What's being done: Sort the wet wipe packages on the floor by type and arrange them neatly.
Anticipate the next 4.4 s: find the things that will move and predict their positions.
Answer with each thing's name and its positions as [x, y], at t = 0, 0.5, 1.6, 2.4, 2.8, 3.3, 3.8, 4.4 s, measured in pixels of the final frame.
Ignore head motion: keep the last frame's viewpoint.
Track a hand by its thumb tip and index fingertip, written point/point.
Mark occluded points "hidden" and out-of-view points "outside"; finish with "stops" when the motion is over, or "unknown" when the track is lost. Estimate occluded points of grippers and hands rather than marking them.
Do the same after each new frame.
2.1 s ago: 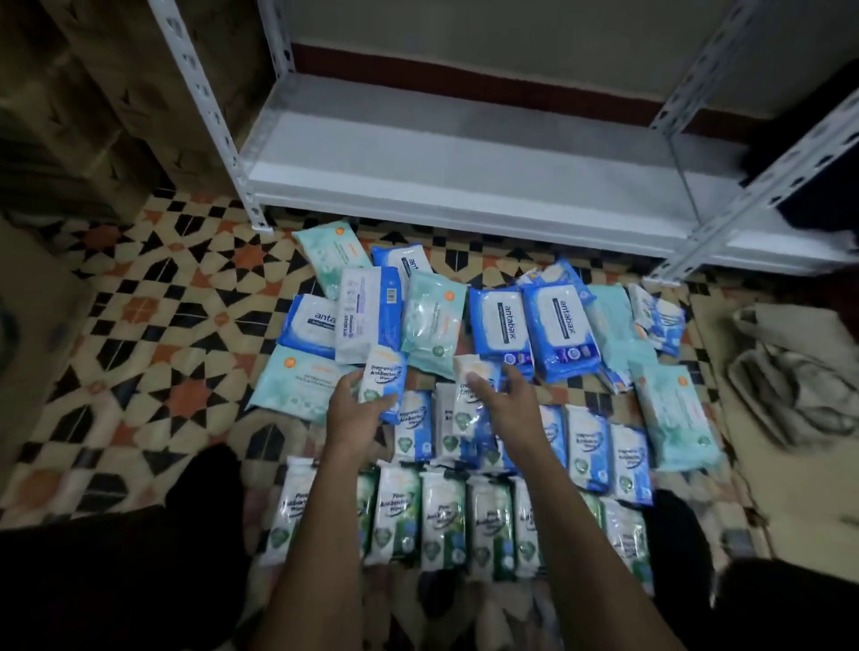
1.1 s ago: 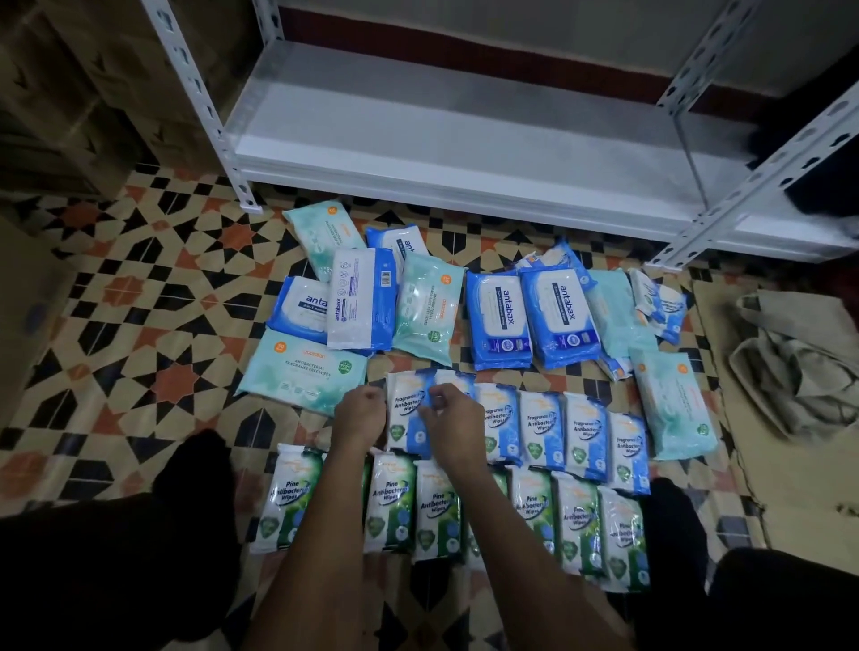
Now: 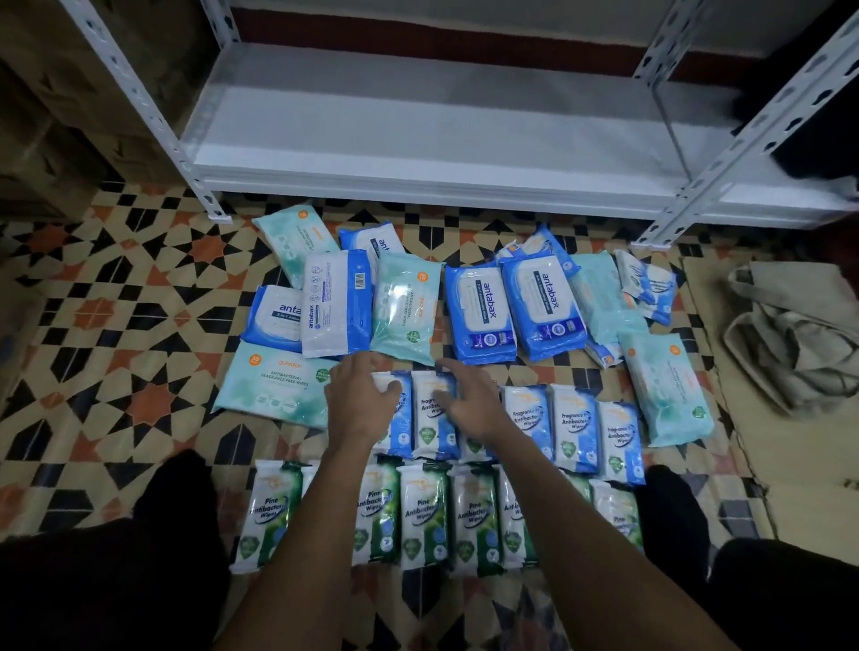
small blue-white wipe pack: [511, 251] [511, 251] [511, 251] [511, 251] [520, 247] [467, 228] [350, 340] [291, 398]
small blue-white wipe pack: [544, 244] [544, 244] [544, 244] [544, 244] [545, 243] [575, 253] [472, 365] [408, 419]
left hand: [395, 381]/[384, 363] [427, 382]/[427, 371] [455, 341]/[451, 341] [503, 255]/[505, 248] [507, 249]/[516, 252] [455, 223]/[449, 197] [348, 337]/[343, 325] [311, 399]/[304, 396]
right hand: [435, 391]/[440, 360] [451, 385]/[448, 377] [539, 313]/[540, 305] [560, 279]/[567, 274] [569, 268]/[558, 260] [595, 274]/[598, 257] [472, 394]/[478, 367] [417, 450]/[405, 425]

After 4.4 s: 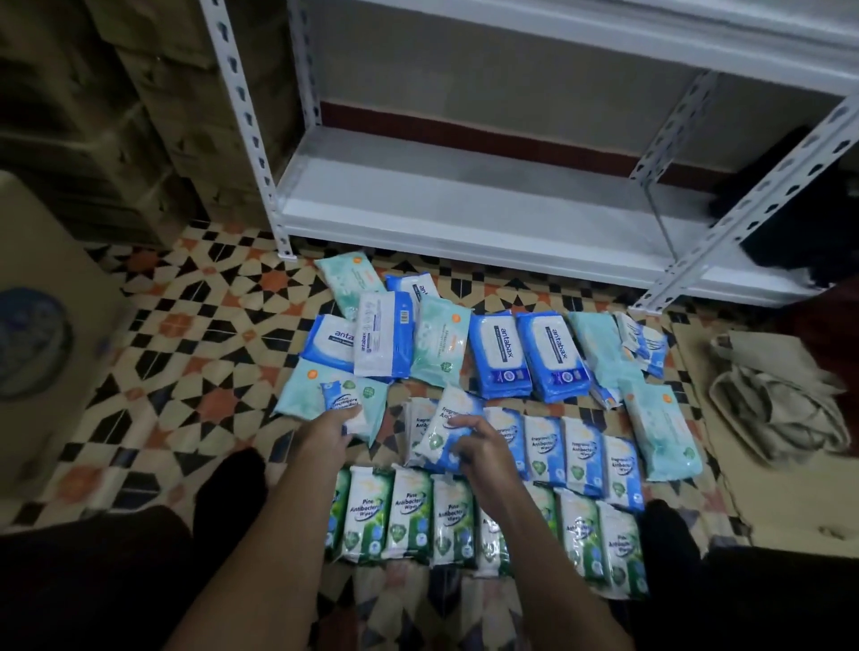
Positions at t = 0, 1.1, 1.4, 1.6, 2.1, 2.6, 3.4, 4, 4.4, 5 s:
small blue-white wipe pack: [345, 407] [367, 414] [361, 407] [351, 388] [378, 434] stops
small blue-white wipe pack: [448, 428] [442, 434] [435, 431] [432, 431] stops
left hand: [363, 408]/[356, 406] [372, 419]/[359, 394] [366, 417]/[347, 395] [346, 379]/[329, 372] [373, 431]/[368, 419] [375, 428]/[369, 421] [356, 425]/[347, 428] [386, 433]/[366, 427] [393, 417]/[374, 392] [519, 388]/[517, 378]
right hand: [456, 453]/[448, 431] [445, 438]/[456, 435] [439, 431]/[460, 418] [436, 433]/[449, 423] [431, 421]/[448, 411] [426, 431]/[421, 423] [440, 463]/[419, 445] [425, 444]/[432, 403] [475, 399]/[478, 396] [603, 374]/[622, 366]

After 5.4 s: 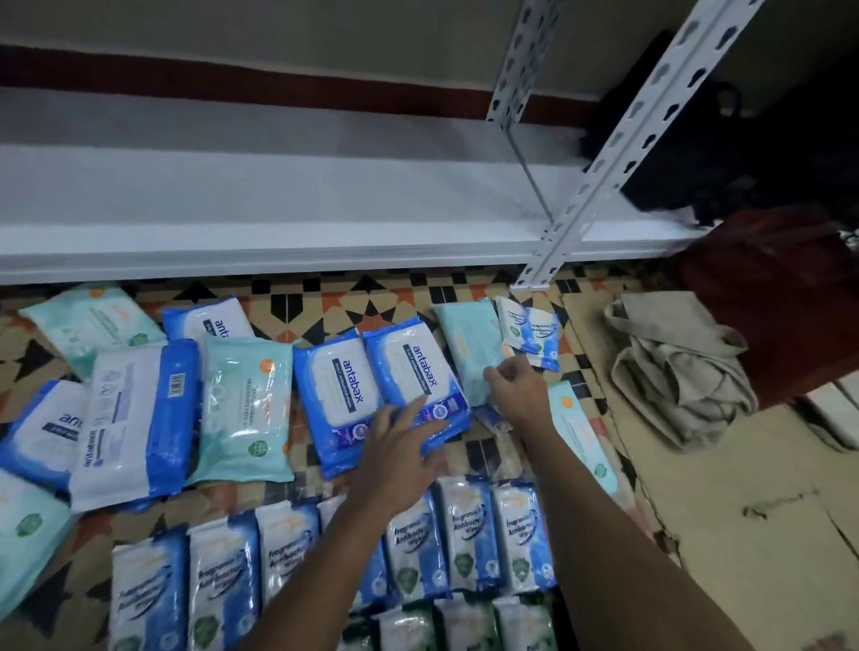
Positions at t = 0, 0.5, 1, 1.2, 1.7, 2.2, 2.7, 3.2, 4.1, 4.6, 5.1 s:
small blue-white wipe pack: [515, 326] [514, 320] [474, 317] [426, 351] [414, 363] [232, 476] [170, 575] [177, 575] [187, 566] stops
small blue-white wipe pack: hidden hidden [411, 393] [411, 393] [399, 394] [130, 538] [51, 609] [95, 608] [121, 590] [118, 592] [115, 594]
blue Antabax wipe pack: [416, 378] [408, 380] [365, 350] [331, 369] [329, 383] stops
left hand: [440, 446]/[445, 414] [415, 450]/[392, 412] [318, 369]/[322, 381] [319, 421]/[328, 411] [277, 429]/[279, 417] [134, 494]/[131, 494] [19, 619]/[39, 578] [36, 641]/[61, 590] [48, 641]/[57, 572] [72, 541]/[78, 524] [359, 471]/[371, 467]
right hand: [485, 371]/[497, 375] [498, 344]/[505, 322] [469, 348]/[470, 346] [418, 375]/[420, 369] [391, 391]/[423, 379] [165, 560]/[226, 494] outside/[133, 623] outside/[153, 616] outside/[132, 624] [282, 531]/[262, 526] [485, 429]/[478, 428]

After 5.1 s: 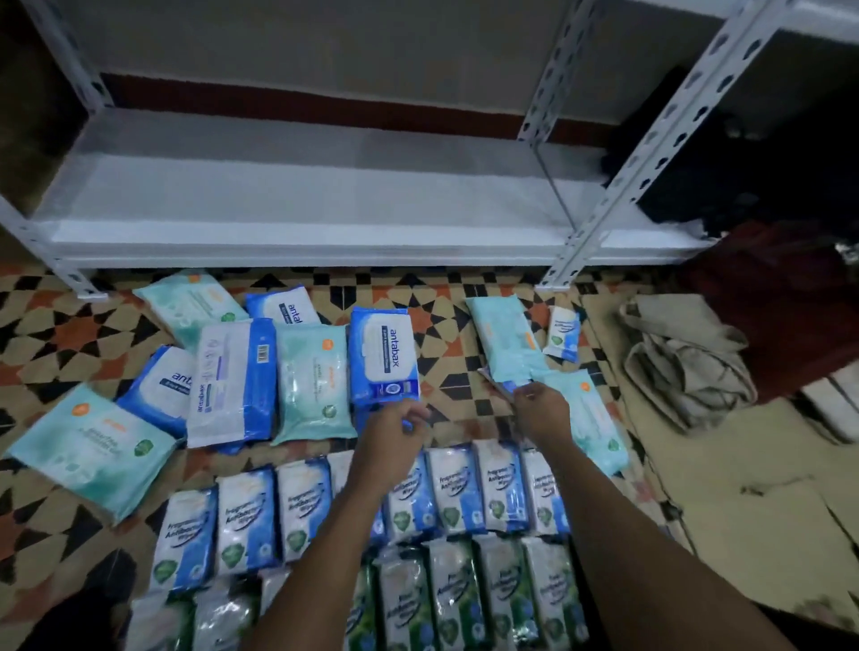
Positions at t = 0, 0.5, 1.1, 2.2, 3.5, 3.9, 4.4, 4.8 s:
small blue-white wipe pack: [502, 387] [502, 387] [504, 397] [437, 389] [157, 498] [185, 524] [200, 521] [203, 522]
small blue-white wipe pack: [562, 334] [562, 334] [541, 331] [475, 330] [278, 517] [237, 517] [259, 506] [261, 511]
left hand: [421, 422]/[430, 419] [522, 388]/[500, 371] [493, 399]/[467, 370] [435, 394]/[436, 380] [145, 479]/[126, 475] [158, 532]/[186, 503] [188, 507]/[186, 499] [189, 513]/[180, 482]
right hand: [521, 400]/[514, 400] [564, 363]/[588, 357] [529, 347]/[524, 346] [468, 351]/[488, 338] [280, 534]/[296, 509] [212, 537]/[242, 519] [236, 542]/[243, 502] [263, 543]/[264, 516]

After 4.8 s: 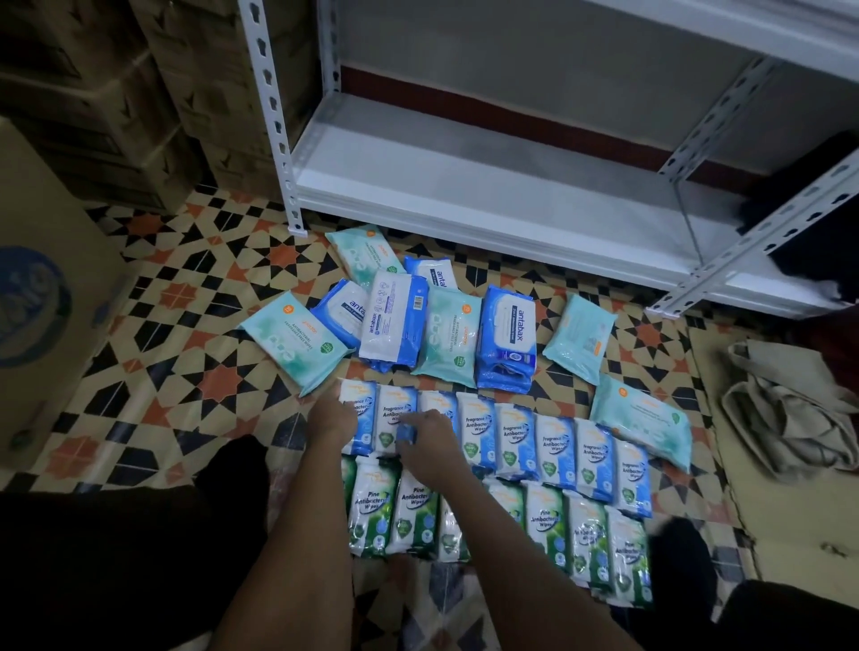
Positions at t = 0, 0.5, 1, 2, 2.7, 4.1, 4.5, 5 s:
small blue-white wipe pack: [354, 415] [372, 407] stops
large teal wipe pack: [580, 338] [580, 338] [580, 338] [579, 338] [579, 339] [366, 316] [349, 320] [349, 320]
large teal wipe pack: [642, 421] [642, 421] [642, 421] [630, 421] [661, 405] [438, 303] stops
blue Antabax wipe pack: [509, 333] [509, 333] [509, 333] [509, 333] [509, 333] [509, 333] [515, 329] [580, 348]
left hand: [348, 404]/[340, 382] [443, 357]/[449, 353] [564, 363]/[567, 368] [559, 356]/[579, 337] [560, 358]/[557, 340] [359, 321]/[359, 319] [408, 314]/[405, 304] [537, 370]/[536, 343]
right hand: [405, 439]/[403, 422] [531, 416]/[526, 415] [631, 399]/[627, 408] [630, 437]/[690, 421] [675, 405]/[683, 407] [483, 308]/[480, 329] [497, 353]/[528, 356] [601, 353]/[608, 341]

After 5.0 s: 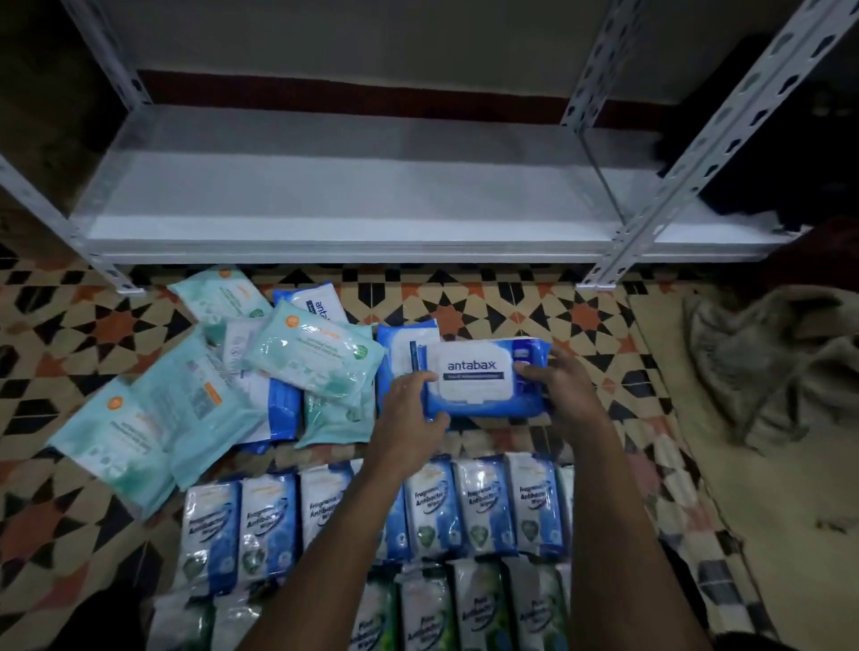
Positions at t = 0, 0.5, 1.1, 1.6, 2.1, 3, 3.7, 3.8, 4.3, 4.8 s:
blue Antabax wipe pack: [483, 377] [549, 412] [567, 416] [579, 423] [575, 429] [575, 429] hidden hidden hidden hidden
blue Antabax wipe pack: [405, 357] [405, 357] [405, 357] [423, 371] [436, 375] [550, 393] [593, 413] [590, 414] [582, 416] [581, 418]
left hand: [442, 411]/[436, 376] [482, 437]/[489, 412] [471, 430]/[478, 411] [435, 417]/[415, 386] [423, 408]/[421, 383] [500, 409]/[488, 394] [541, 435]/[526, 431] [536, 438]/[525, 435] [530, 448]/[520, 465] [496, 416]/[497, 428]
right hand: [516, 371]/[524, 351] [596, 396]/[615, 380] [538, 421]/[578, 393] [540, 417]/[562, 392] [430, 396]/[459, 398] [568, 380]/[577, 391] [593, 406]/[615, 418] [593, 406]/[615, 417] [591, 406]/[614, 418] [590, 404]/[628, 417]

